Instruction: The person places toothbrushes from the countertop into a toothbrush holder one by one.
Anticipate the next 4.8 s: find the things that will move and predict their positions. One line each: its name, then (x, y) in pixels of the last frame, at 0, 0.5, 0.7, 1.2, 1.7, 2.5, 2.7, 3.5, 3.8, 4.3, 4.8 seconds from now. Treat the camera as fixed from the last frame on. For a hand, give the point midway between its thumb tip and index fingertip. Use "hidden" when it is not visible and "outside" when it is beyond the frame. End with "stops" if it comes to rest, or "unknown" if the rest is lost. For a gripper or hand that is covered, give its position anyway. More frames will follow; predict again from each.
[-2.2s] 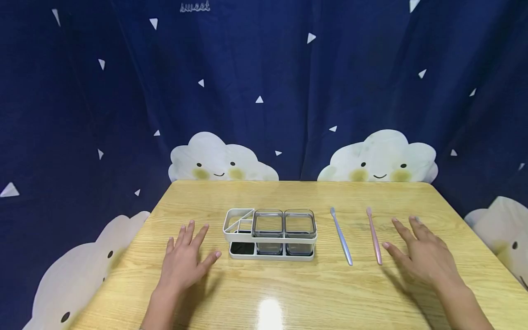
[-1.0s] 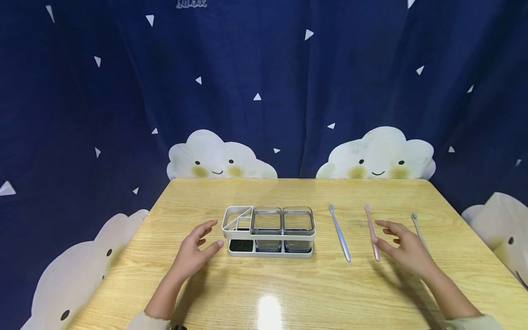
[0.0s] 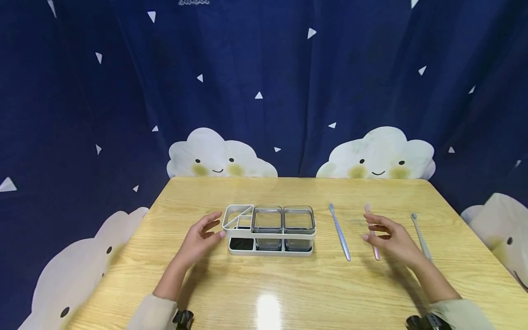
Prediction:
right hand: (366, 225) (363, 224) (363, 222) (360, 219) (354, 217) (344, 218) (343, 218) (342, 221) stops

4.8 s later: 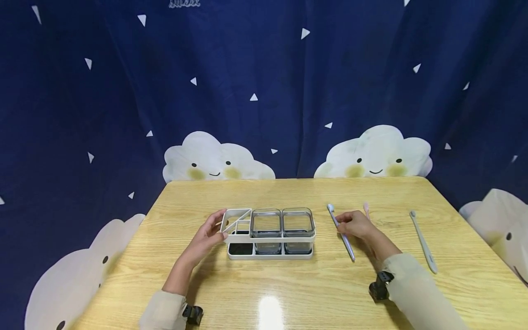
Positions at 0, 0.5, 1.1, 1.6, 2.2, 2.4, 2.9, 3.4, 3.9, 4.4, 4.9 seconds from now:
blue toothbrush: (342, 232) (343, 231) (342, 230) (341, 227) (340, 222) (339, 220) (339, 214) (337, 209) (332, 200) (322, 193) (307, 189)
right hand: (338, 224) (341, 222) (340, 221) (340, 218) (338, 213) (338, 212) (337, 206) (337, 203) (333, 194) (323, 189) (308, 186)

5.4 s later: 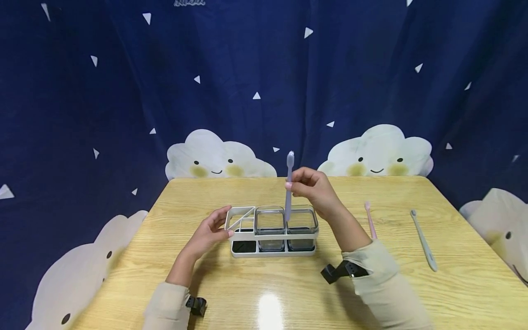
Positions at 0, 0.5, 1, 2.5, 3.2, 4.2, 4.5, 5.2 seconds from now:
blue toothbrush: (289, 188) (278, 186) (264, 187) (252, 216) stops
right hand: (290, 185) (279, 184) (266, 183) (253, 213) (254, 215) (280, 213) (289, 212) (306, 209)

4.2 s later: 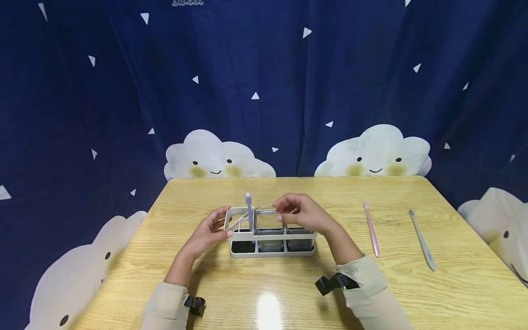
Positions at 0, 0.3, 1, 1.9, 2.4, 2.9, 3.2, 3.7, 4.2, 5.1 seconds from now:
right hand: (279, 213) (288, 212) (304, 209) (331, 209) (343, 209) (355, 211) (360, 211) (366, 211) (372, 212) (374, 216)

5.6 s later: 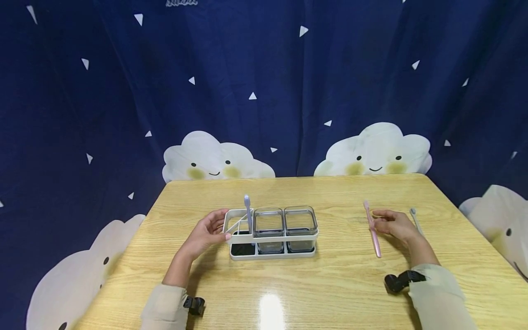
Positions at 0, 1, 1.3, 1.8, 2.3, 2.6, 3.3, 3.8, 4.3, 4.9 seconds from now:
pink toothbrush: (373, 229) (374, 229) (375, 228) (377, 229) (377, 226) (377, 226) (372, 225) (369, 222) (366, 216) (361, 210)
right hand: (375, 218) (371, 220) (372, 220) (374, 218) (377, 215) (375, 215) (371, 212) (367, 209) (364, 204) (360, 200)

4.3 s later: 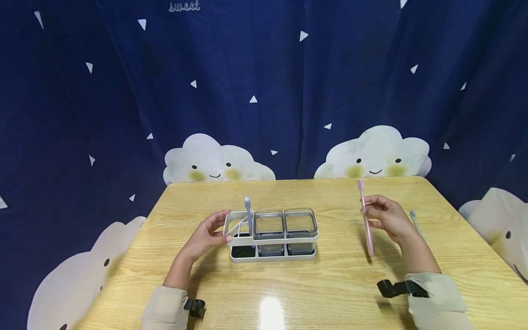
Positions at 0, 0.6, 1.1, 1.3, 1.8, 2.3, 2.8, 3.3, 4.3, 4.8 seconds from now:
pink toothbrush: (365, 218) (361, 212) (354, 204) (350, 202) (345, 196) (330, 192) (314, 188) (300, 188) (273, 196) (263, 199)
right hand: (363, 206) (360, 202) (354, 198) (351, 196) (347, 190) (334, 187) (316, 185) (303, 187) (275, 194) (266, 196)

